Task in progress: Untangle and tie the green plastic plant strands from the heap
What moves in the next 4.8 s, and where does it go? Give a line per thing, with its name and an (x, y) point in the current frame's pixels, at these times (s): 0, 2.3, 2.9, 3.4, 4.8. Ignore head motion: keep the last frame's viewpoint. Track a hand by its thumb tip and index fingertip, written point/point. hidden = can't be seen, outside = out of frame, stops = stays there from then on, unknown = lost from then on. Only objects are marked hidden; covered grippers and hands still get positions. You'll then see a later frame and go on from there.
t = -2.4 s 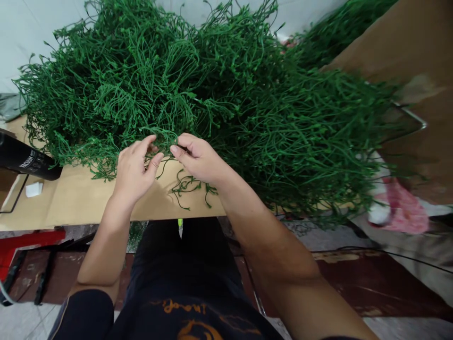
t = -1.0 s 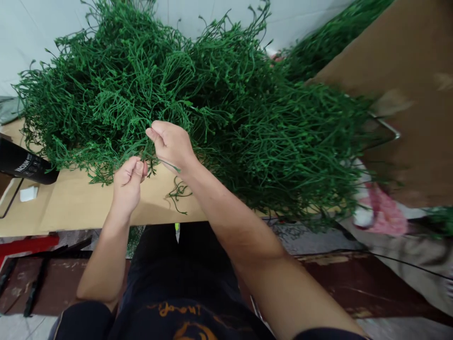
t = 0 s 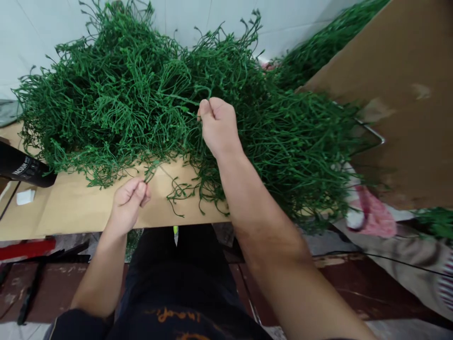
small tangle of green plastic strands: (151, 172) (168, 172) (161, 171) (166, 164) (167, 166)
left hand: (149, 184)/(146, 201) (236, 160)/(240, 146) (150, 167)/(156, 163) (164, 153)/(172, 153) (167, 162)/(171, 166)
right hand: (208, 95)/(202, 118) (247, 173)/(232, 174) (164, 167)/(170, 159) (176, 158)/(175, 157) (176, 141)/(175, 152)

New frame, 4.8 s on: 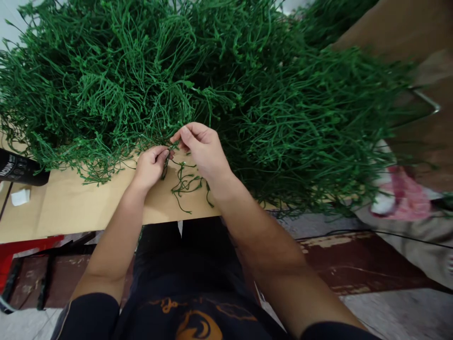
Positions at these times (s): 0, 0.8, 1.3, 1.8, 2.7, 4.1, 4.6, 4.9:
small tangle of green plastic strands: (168, 159) (172, 157) (169, 166) (159, 156) (167, 158) (161, 164) (132, 153) (154, 158)
left hand: (168, 151)/(173, 156) (162, 151)/(163, 150) (166, 146)/(163, 152) (157, 141)/(155, 147) (166, 145)/(165, 150) (162, 141)/(159, 148) (136, 137)/(134, 146) (153, 138)/(151, 146)
right hand: (177, 126)/(176, 140) (182, 128)/(181, 135) (168, 156)/(170, 166) (334, 70)/outside (165, 151)/(171, 154) (160, 166)/(168, 168) (172, 184)/(174, 202) unknown

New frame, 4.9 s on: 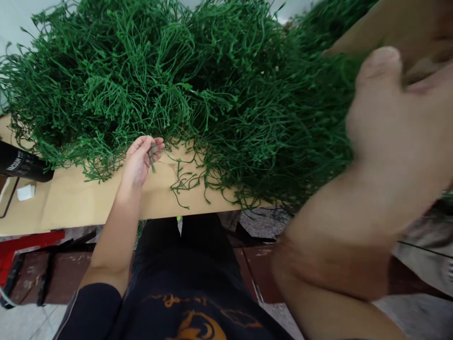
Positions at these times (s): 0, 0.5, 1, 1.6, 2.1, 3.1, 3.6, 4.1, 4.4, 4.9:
small tangle of green plastic strands: (154, 154) (160, 153) (163, 163) hidden hidden hidden hidden hidden hidden hidden
left hand: (153, 136)/(152, 144) (159, 142)/(159, 145) (164, 145)/(161, 150) (70, 173)/(78, 172) (102, 241)/(107, 243) (168, 208)/(167, 191) (171, 211)/(169, 213) (209, 175)/(215, 159) (168, 169)/(169, 164) (177, 162)/(174, 166)

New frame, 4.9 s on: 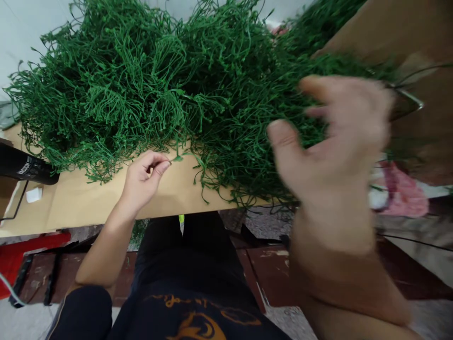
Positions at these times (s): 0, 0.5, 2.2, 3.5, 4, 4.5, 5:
long green plastic stem: (178, 159) (155, 191) hidden hidden hidden hidden hidden
tangled green plastic sprigs: hidden hidden (119, 163) (158, 165) (155, 173) (144, 171) (150, 169)
left hand: (170, 162)/(168, 166) (132, 200)/(131, 205) unknown
right hand: (257, 133)/(284, 88) (181, 188)/(182, 190) (121, 160)/(126, 164) (172, 173)/(174, 173) (164, 177)/(172, 183) (179, 181)/(189, 193) (168, 161)/(172, 151)

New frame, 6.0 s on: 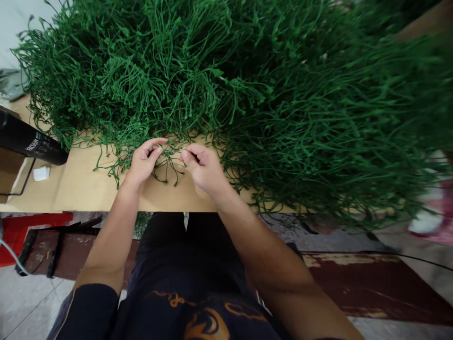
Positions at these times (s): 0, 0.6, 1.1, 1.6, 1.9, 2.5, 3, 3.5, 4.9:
tangled green plastic sprigs: (168, 159) (165, 156) (165, 155) (170, 156) (164, 159) (161, 196) hidden hidden hidden
left hand: (163, 148)/(168, 143) (157, 148)/(160, 153) (157, 138)/(155, 145) (165, 141)/(158, 143) (164, 145)/(162, 146) (142, 140)/(145, 145) (155, 139)/(156, 142) (154, 150)/(153, 140) (158, 148)/(154, 129)
right hand: (183, 154)/(184, 164) (196, 164)/(192, 183) unknown

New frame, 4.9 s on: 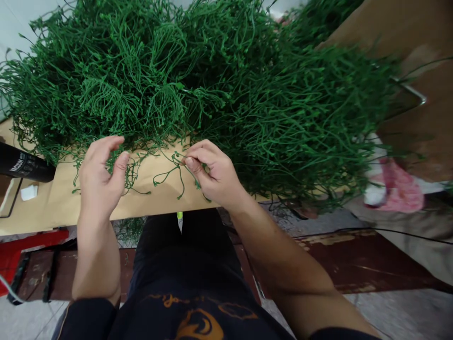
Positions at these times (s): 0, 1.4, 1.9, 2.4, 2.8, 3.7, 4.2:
forked green plastic sprig: (173, 172) (199, 165) (172, 190) (189, 174) (200, 173) outside hidden
left hand: (134, 158)/(130, 141) (194, 168)/(196, 185) (177, 174)/(183, 195) (186, 157)/(186, 174) (193, 166)/(188, 179) (209, 170)/(214, 187) (190, 164)/(190, 171)
right hand: (186, 161)/(184, 168) (198, 116)/(207, 140) (355, 6)/(335, 60) unknown

